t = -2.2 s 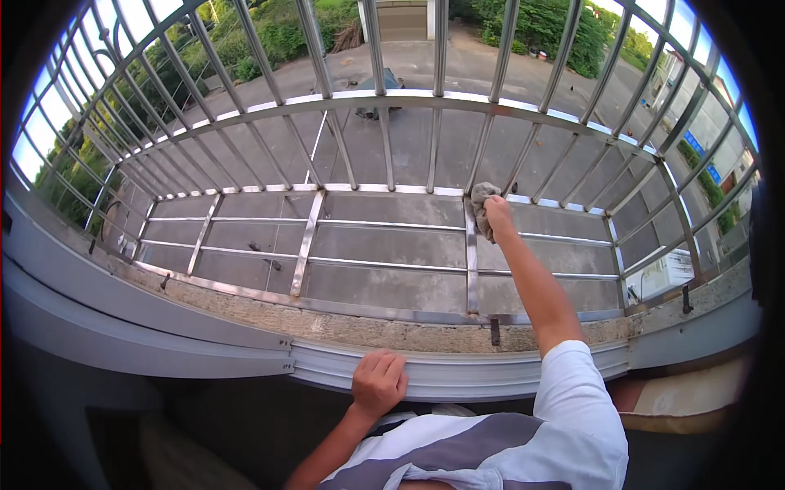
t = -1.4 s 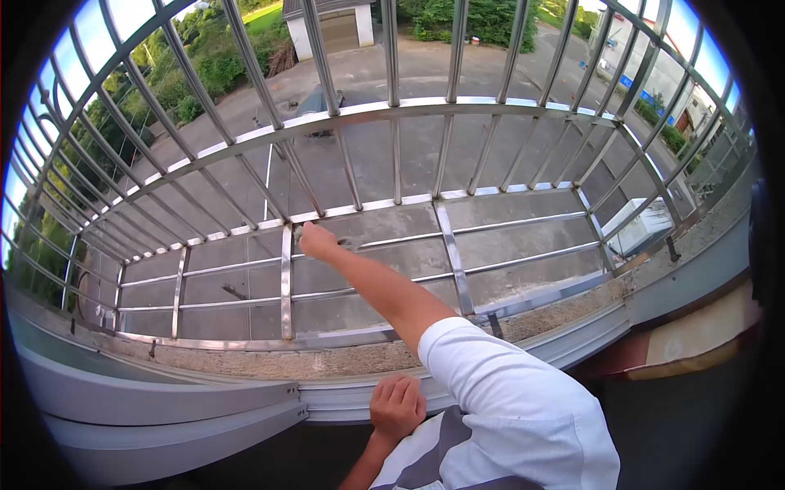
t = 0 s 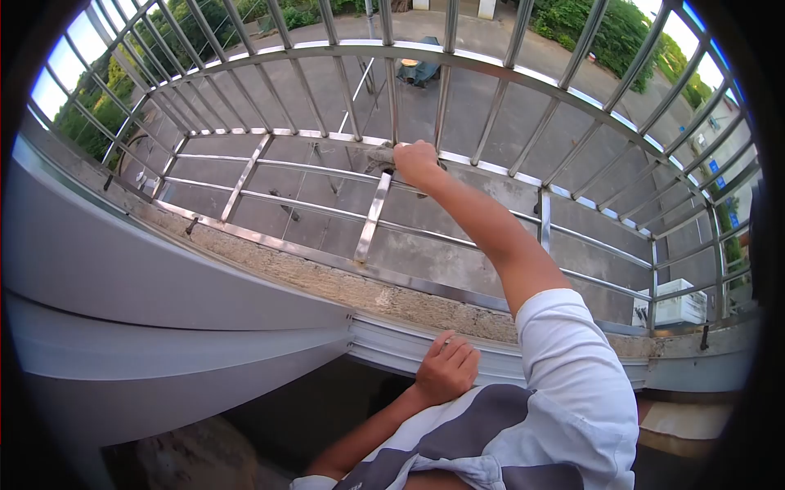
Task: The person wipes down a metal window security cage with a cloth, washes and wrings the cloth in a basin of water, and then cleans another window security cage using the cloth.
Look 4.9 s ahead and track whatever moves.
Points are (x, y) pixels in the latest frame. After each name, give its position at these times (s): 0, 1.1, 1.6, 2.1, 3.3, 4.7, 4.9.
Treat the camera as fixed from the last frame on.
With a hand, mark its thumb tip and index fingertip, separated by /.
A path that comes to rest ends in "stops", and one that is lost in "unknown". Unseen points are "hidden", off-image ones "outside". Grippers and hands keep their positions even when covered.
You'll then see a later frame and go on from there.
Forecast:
gray cleaning cloth: (381, 157) (562, 272) (577, 282) (512, 282) (551, 304) (568, 309) (595, 349)
left hand: (471, 364)/(476, 356) (466, 357)/(476, 348) (467, 354)/(477, 346) (467, 356)/(477, 346) (482, 353)/(491, 345) (470, 356)/(479, 350) (471, 357)/(480, 350)
right hand: (407, 164)/(408, 160) (566, 299)/(556, 291) (595, 292)/(589, 279) (515, 302)/(510, 293) (579, 304)/(580, 296) (569, 334)/(568, 334) (617, 366)/(615, 369)

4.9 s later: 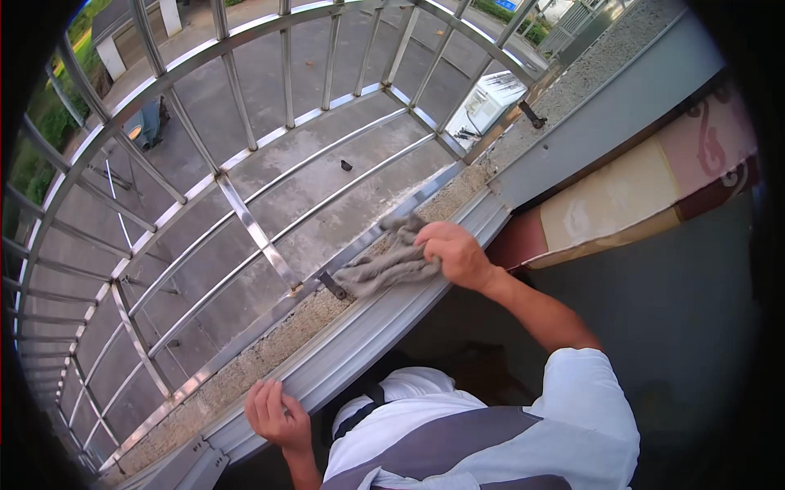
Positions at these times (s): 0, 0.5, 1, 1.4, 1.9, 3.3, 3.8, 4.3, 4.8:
gray cleaning cloth: (390, 263) (410, 267) (296, 393) (276, 410) (223, 445) (452, 359) (465, 352) (401, 345) (461, 308)
small wooden chair: hidden hidden hidden hidden hidden (508, 405) (519, 398) (559, 351) (569, 316)
left hand: (278, 397)/(277, 387) (286, 402)/(286, 393) (286, 423)/(258, 413) (278, 450)/(243, 405) (232, 455)/(206, 449) (446, 361)/(450, 344) (458, 355)/(465, 339) (400, 329)/(405, 322) (470, 281)/(473, 276)
right hand: (438, 250)/(438, 255) (433, 294)/(423, 297) (326, 378)/(307, 368) (311, 398)/(281, 387) (318, 438)/(294, 427) (489, 457)/(486, 461) (500, 435)/(497, 438) (557, 352)/(555, 358) (576, 330)/(575, 326)

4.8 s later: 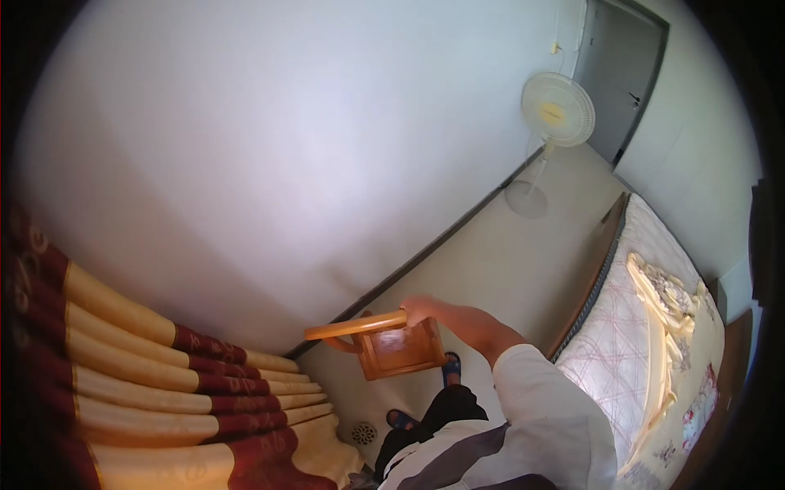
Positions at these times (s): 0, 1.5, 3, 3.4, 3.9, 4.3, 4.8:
gray cleaning cloth: (361, 479) (397, 313) (612, 171) (610, 160) (610, 126) (609, 106) (598, 111)
small wooden chair: (386, 342) (405, 275) hidden hidden hidden hidden hidden
left hand: (333, 467)/(328, 461) (408, 292)/(408, 286) (609, 167)/(608, 166) (609, 157)/(605, 156) (607, 123)/(606, 124) (607, 103)/(605, 103) (597, 108)/(595, 109)
right hand: (412, 323)/(406, 316) (495, 325)/(495, 325) (586, 281)/(583, 284) (634, 210)/(632, 211) (626, 202)/(624, 203) (620, 196)/(619, 201) (616, 132)/(615, 134)

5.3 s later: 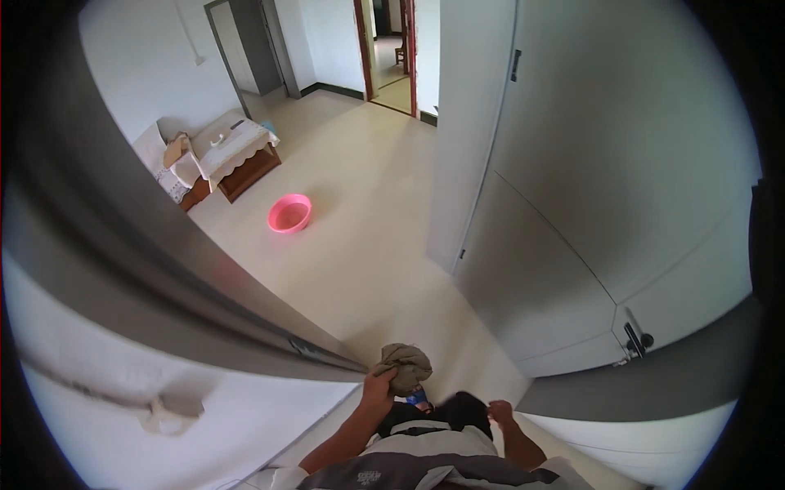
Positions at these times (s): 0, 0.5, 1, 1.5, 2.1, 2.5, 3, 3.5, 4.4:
gray cleaning cloth: (405, 366) (363, 323) (329, 293) (290, 233) (278, 208) (278, 200) (287, 225) (300, 241) (300, 236)
left hand: (395, 371)/(394, 362) (355, 326)/(352, 321) (326, 296)/(321, 296) (283, 235)/(282, 235) (278, 212)/(276, 220) (278, 203)/(275, 204) (292, 240)/(287, 244) (297, 242)/(296, 252) (294, 242)/(294, 245)
right hand: (483, 410)/(485, 411) (478, 355)/(478, 354) (386, 218)/(384, 219) (382, 221)/(382, 224) (354, 187)/(354, 192) (328, 198)/(328, 202) (311, 226)/(311, 227) (301, 238)/(303, 237) (300, 226)/(301, 225)

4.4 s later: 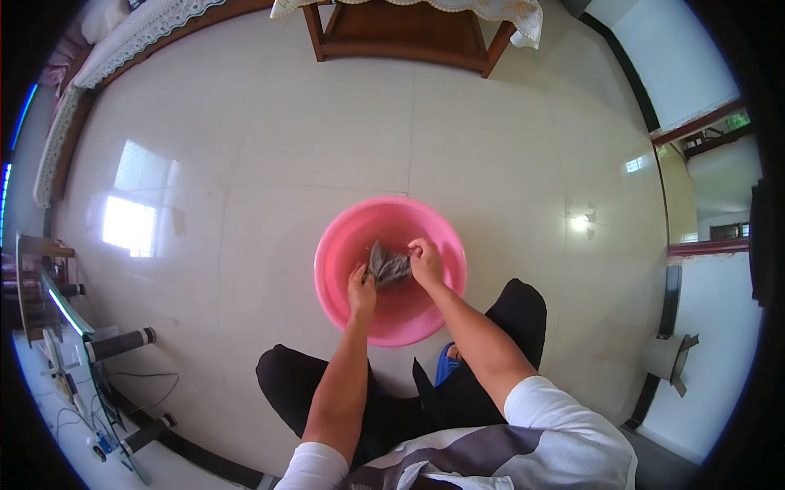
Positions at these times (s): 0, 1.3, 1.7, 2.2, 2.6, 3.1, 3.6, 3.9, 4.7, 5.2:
gray cleaning cloth: (389, 266) (386, 269) (360, 286) (383, 267) (370, 281) (391, 277) (376, 267) (360, 284) (376, 271) (369, 279)
left hand: (368, 271)/(364, 267) (359, 272)/(363, 277) (354, 267)/(372, 263) (355, 266)/(354, 261) (347, 266)/(375, 263) (374, 266)/(378, 259) (365, 277)/(361, 274) (345, 264)/(370, 262) (363, 277)/(364, 277) (358, 268)/(373, 264)
right hand: (409, 247)/(412, 244) (399, 272)/(401, 260) (346, 299)/(358, 300) (413, 262)/(416, 253) (354, 304)/(355, 311) (396, 257)/(401, 258) (391, 263)/(393, 262) (355, 303)/(360, 307) (396, 271)/(400, 270) (346, 302)/(344, 298)

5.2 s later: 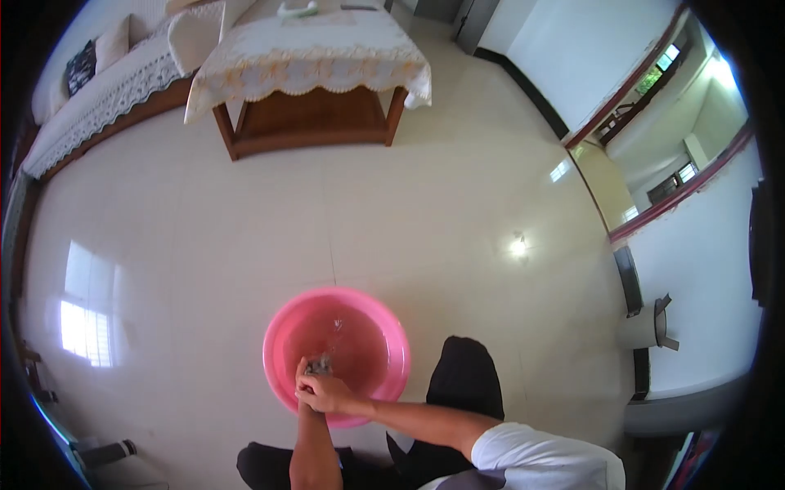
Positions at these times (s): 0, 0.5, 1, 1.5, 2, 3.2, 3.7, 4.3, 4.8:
gray cleaning cloth: (319, 367) (324, 363) (315, 368) (335, 356) (326, 362) (321, 356) (332, 366) (330, 360) (340, 370)
left hand: (306, 360)/(320, 353) (302, 357)/(304, 351) (301, 354)/(323, 349) (309, 353)/(313, 351) (308, 366)/(311, 364) (341, 366)/(329, 349) (329, 364)/(342, 358) (342, 365)/(323, 356) (341, 360)/(352, 357)
right hand: (302, 394)/(299, 390) (346, 355)/(352, 345) (297, 385)/(303, 379) (356, 334)/(361, 328) (342, 372)/(336, 362) (320, 347)/(327, 345) (311, 353)/(295, 347) (321, 338)/(318, 330) (309, 347)/(292, 345)

